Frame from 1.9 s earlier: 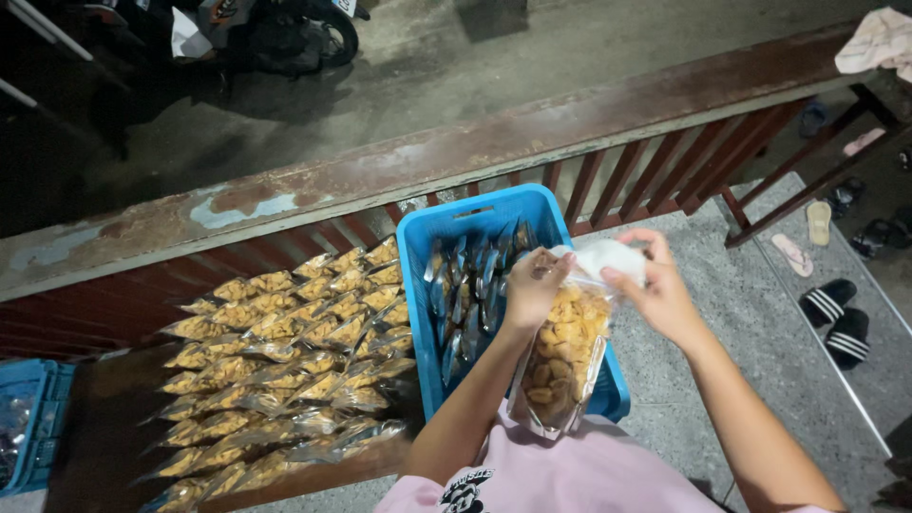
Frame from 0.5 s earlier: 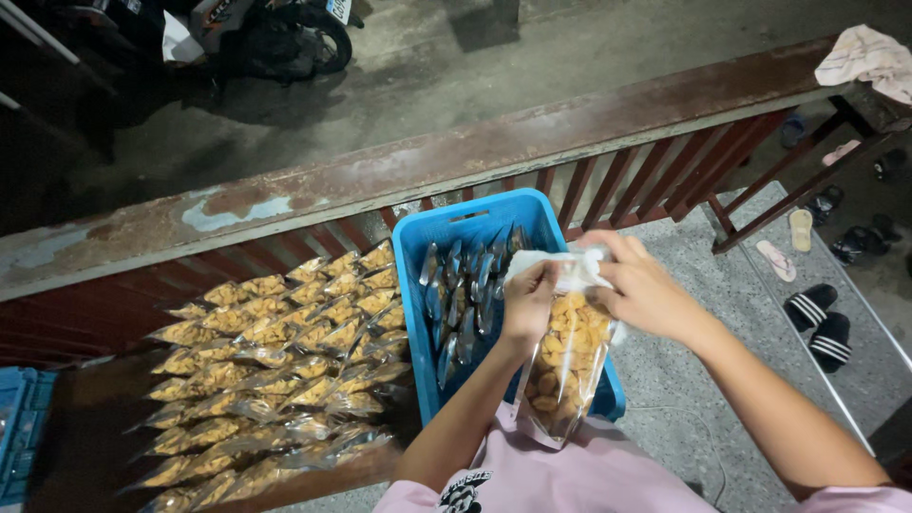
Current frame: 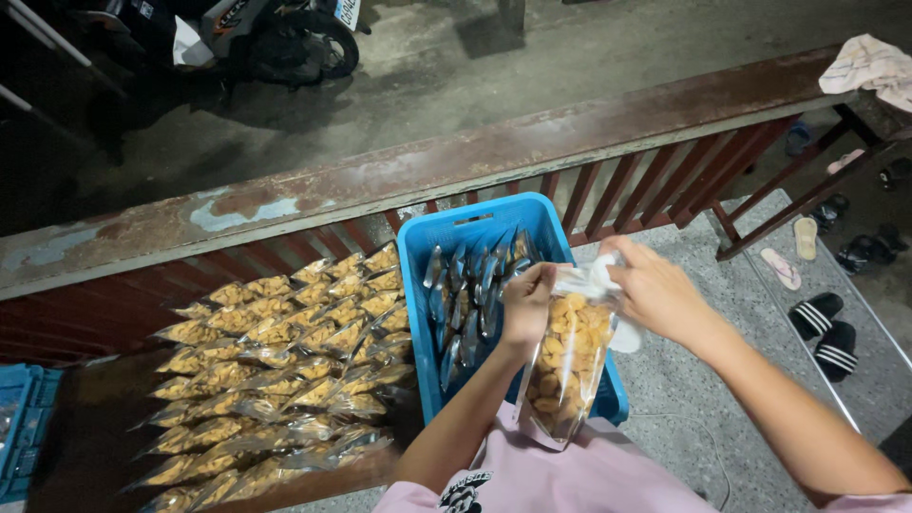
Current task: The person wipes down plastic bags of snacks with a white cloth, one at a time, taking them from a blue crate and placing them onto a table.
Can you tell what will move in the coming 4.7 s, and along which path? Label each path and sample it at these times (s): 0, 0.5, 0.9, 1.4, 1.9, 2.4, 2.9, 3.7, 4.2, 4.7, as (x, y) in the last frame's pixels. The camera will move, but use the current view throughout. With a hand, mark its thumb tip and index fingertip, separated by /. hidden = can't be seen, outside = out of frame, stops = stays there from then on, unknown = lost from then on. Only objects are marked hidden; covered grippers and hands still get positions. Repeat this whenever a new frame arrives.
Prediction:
white cloth: (596, 282) (594, 286) (604, 298) (598, 314) (620, 325) (641, 276) (656, 270) (564, 234) (580, 222) (581, 219)
clear bag of yellow snacks: (566, 355) (563, 356) (564, 358) (562, 363) (572, 364) (575, 329) (599, 290) (550, 259) (572, 277) (574, 290)
left hand: (555, 266)/(567, 272) (550, 265)/(560, 268) (551, 276)/(553, 281) (547, 276)/(548, 279) (566, 277)/(567, 283) (536, 243)/(547, 245) (589, 271)/(567, 245) (545, 249)/(544, 225) (558, 252)/(565, 223) (542, 255)/(582, 227)
right hand: (620, 295)/(603, 279) (617, 288)/(610, 277) (600, 309)/(583, 296) (577, 292)/(582, 279) (582, 294)/(590, 277) (621, 287)/(611, 289) (624, 285)/(612, 280) (555, 272)/(586, 222) (570, 254)/(602, 205) (574, 261)/(587, 202)

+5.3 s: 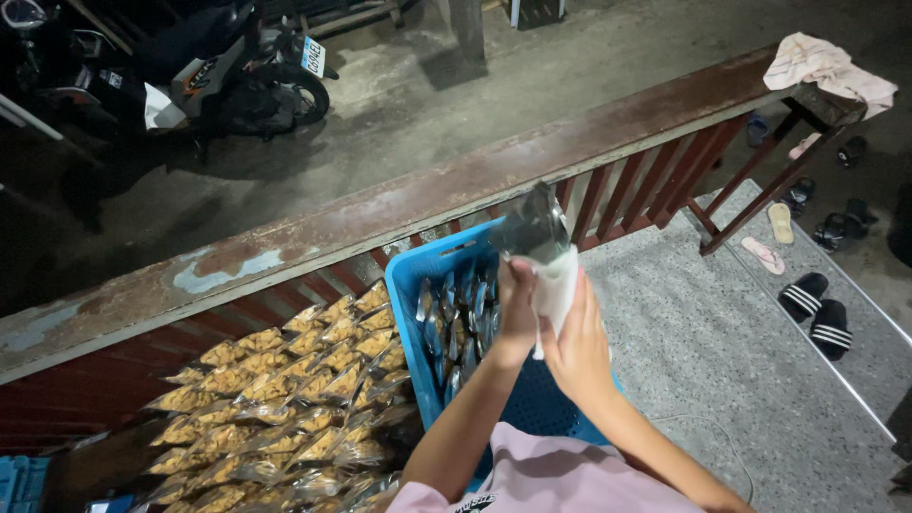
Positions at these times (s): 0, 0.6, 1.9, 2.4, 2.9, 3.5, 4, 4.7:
white cloth: (556, 294) (556, 340) (546, 324) (555, 339) (534, 403) (526, 415) stops
clear bag of yellow snacks: (537, 259) (532, 256) (541, 266) (545, 265) (546, 279) (563, 303) (606, 318) (610, 333)
left hand: (518, 267)/(532, 255) (504, 260)/(527, 240) (530, 279)/(516, 236) (543, 269)/(524, 226) (516, 259)/(527, 227) (542, 268)/(538, 261) (584, 286)/(575, 285) (586, 297)/(578, 298)
right hand: (542, 320)/(582, 273) (550, 317)/(584, 269) (541, 313)/(576, 267) (554, 313)/(582, 268) (558, 373)/(560, 357) (604, 270)/(595, 266) (650, 284)/(638, 278) (657, 301)/(646, 291)

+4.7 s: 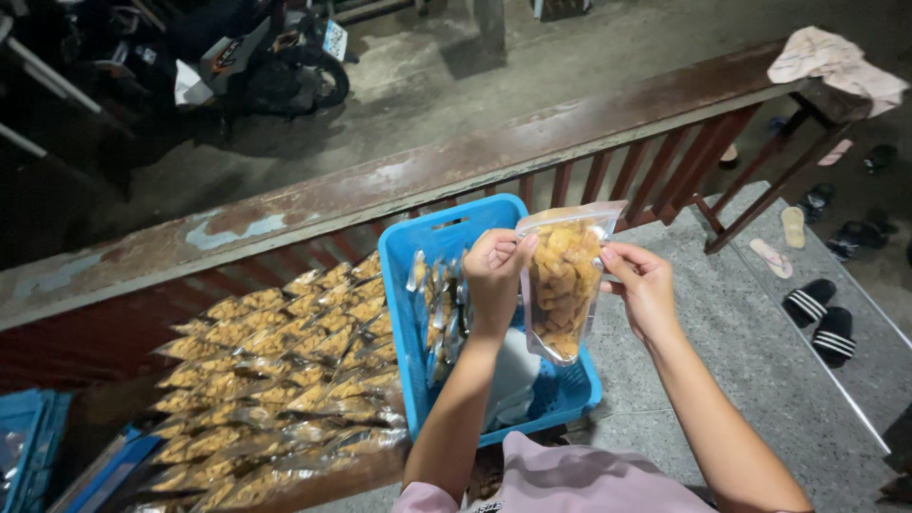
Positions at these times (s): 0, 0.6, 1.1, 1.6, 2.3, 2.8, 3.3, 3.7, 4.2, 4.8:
white cloth: (512, 379) (512, 379) (512, 379) (512, 379) (512, 379) (512, 379) (520, 398) (555, 315) (560, 302) (566, 361)
clear bag of yellow snacks: (563, 282) (439, 341) (373, 404) (381, 414) (373, 388) hidden hidden hidden hidden hidden
clear bag of yellow snacks: hidden hidden hidden hidden hidden (465, 329) (481, 323) (468, 284) (482, 347) (482, 351)
left hand: (532, 240)/(527, 242) (394, 314)/(391, 312) (325, 403)/(322, 401) (358, 413)/(358, 410) (376, 395)/(378, 385) (499, 345)/(478, 343) (478, 332)/(472, 318) (453, 277)/(455, 274) (467, 267)/(463, 273) (463, 277)/(461, 282)
right hand: (609, 254)/(601, 247) (480, 321)/(478, 314) (407, 398)/(411, 390) (396, 413)/(416, 401) (393, 430)/(388, 420) (522, 384)/(539, 400) (507, 374)/(517, 371) (550, 294)/(530, 282) (521, 269)/(510, 262) (518, 335)/(497, 333)

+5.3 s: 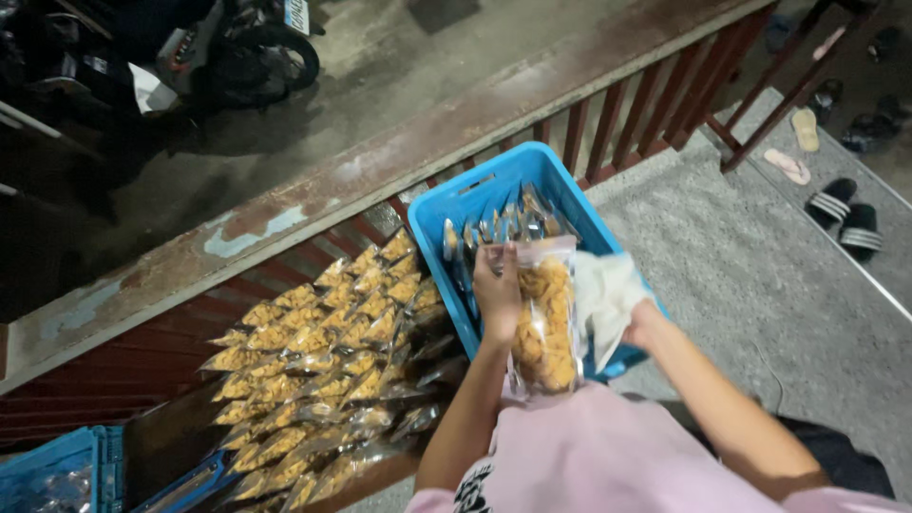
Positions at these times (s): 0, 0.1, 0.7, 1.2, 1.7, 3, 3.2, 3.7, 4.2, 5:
white cloth: (606, 301) (607, 280) (629, 235) (612, 259) (582, 268) (589, 265) (568, 260) (578, 261) (619, 234) (575, 268)
clear bag of yellow snacks: (543, 318) (542, 310) (554, 326) (558, 331) (560, 333) (558, 328) (563, 332) (563, 329) (556, 324) (565, 337)
left hand: (508, 241)/(504, 245) (509, 243)/(505, 246) (541, 247)/(534, 249) (554, 254)/(551, 251) (553, 253)/(554, 252) (536, 248)/(552, 258) (541, 253)/(554, 254) (538, 253)/(549, 244) (541, 253)/(544, 248) (545, 257)/(553, 258)
right hand: (593, 283)/(574, 275) (599, 275)/(584, 263) (617, 283)/(605, 254) (591, 275)/(596, 231) (587, 263)/(584, 237) (576, 273)/(568, 239) (553, 277)/(548, 243) (564, 283)/(558, 236) (623, 227)/(611, 211) (579, 273)/(582, 263)

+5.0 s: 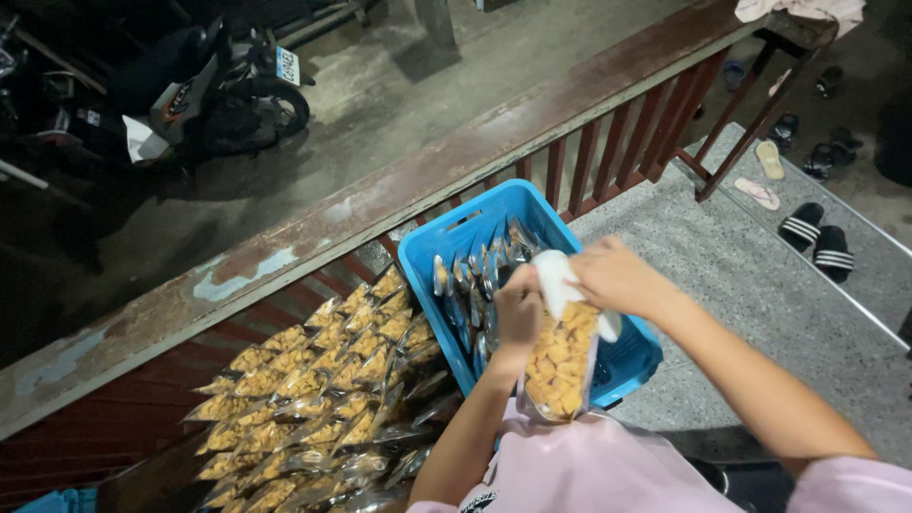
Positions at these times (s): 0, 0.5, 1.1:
white cloth: (564, 285) (611, 282) (587, 278)
clear bag of yellow snacks: (559, 349) (563, 327) (554, 314)
left hand: (533, 273)/(541, 273) (526, 253)/(540, 256) (537, 251)/(540, 233)
right hand: (567, 286)/(570, 277) (596, 282)/(585, 284) (578, 312)/(559, 298)

